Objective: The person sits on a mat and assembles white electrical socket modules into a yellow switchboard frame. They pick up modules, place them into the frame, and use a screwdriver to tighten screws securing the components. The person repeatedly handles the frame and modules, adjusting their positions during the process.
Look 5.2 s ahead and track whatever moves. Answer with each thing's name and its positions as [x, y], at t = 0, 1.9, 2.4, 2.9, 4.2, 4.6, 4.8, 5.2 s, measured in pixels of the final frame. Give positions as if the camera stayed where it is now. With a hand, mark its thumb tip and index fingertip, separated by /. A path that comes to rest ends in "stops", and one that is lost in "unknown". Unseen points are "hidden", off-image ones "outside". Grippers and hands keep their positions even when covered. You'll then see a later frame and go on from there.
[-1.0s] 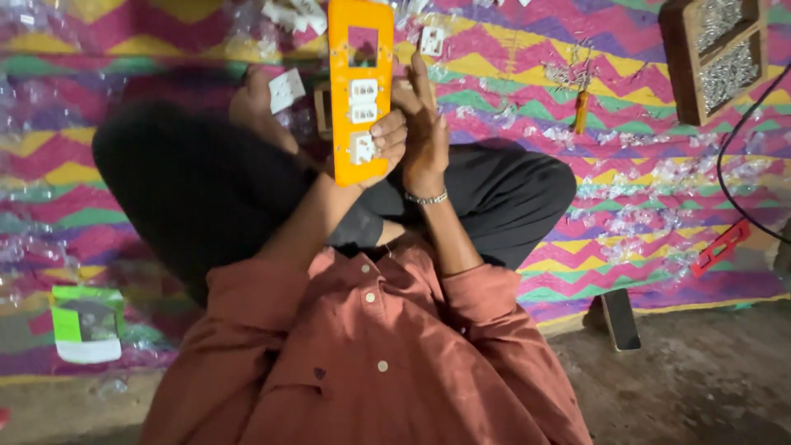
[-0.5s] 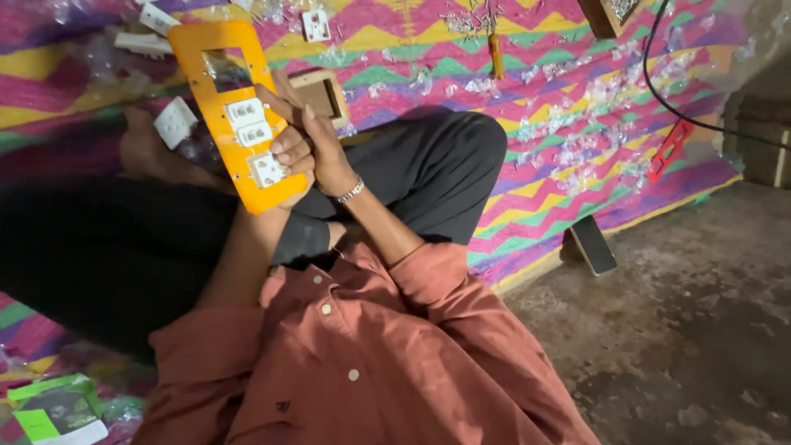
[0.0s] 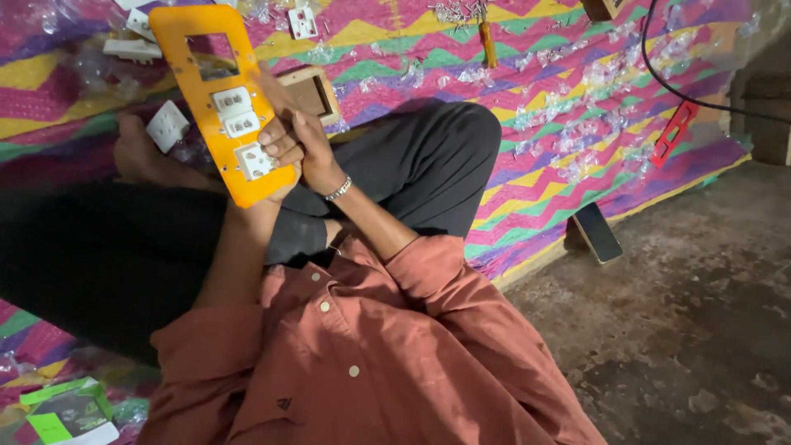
yellow switchboard frame with white modules: [226, 105] [309, 109] [291, 95] [287, 80] [266, 86] [258, 92] [263, 98] [260, 100]
left hand: [240, 89]/[264, 87] [317, 96]/[301, 102] [278, 67]/[288, 83] [305, 89]/[293, 65] [281, 86]/[266, 67] [240, 78]/[262, 79] [246, 81]/[264, 80] [236, 77]/[259, 72]

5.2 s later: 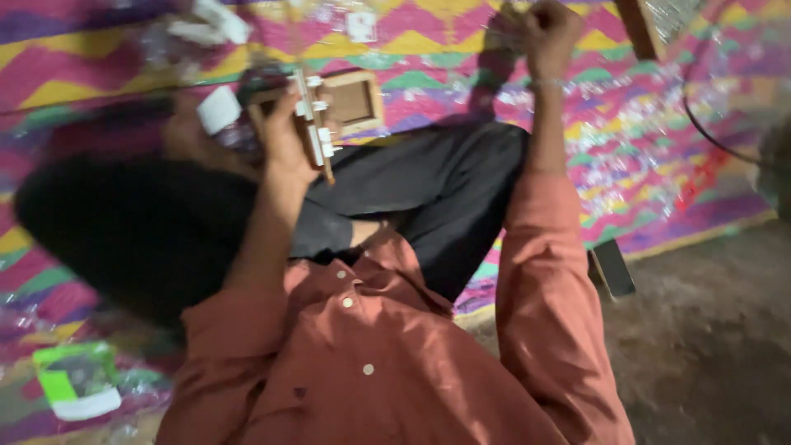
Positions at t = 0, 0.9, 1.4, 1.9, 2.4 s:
yellow switchboard frame with white modules: [310, 99] [326, 94] [338, 105] stops
left hand: [292, 75]/[313, 71] [313, 89]/[333, 92] [325, 98]/[344, 97] stops

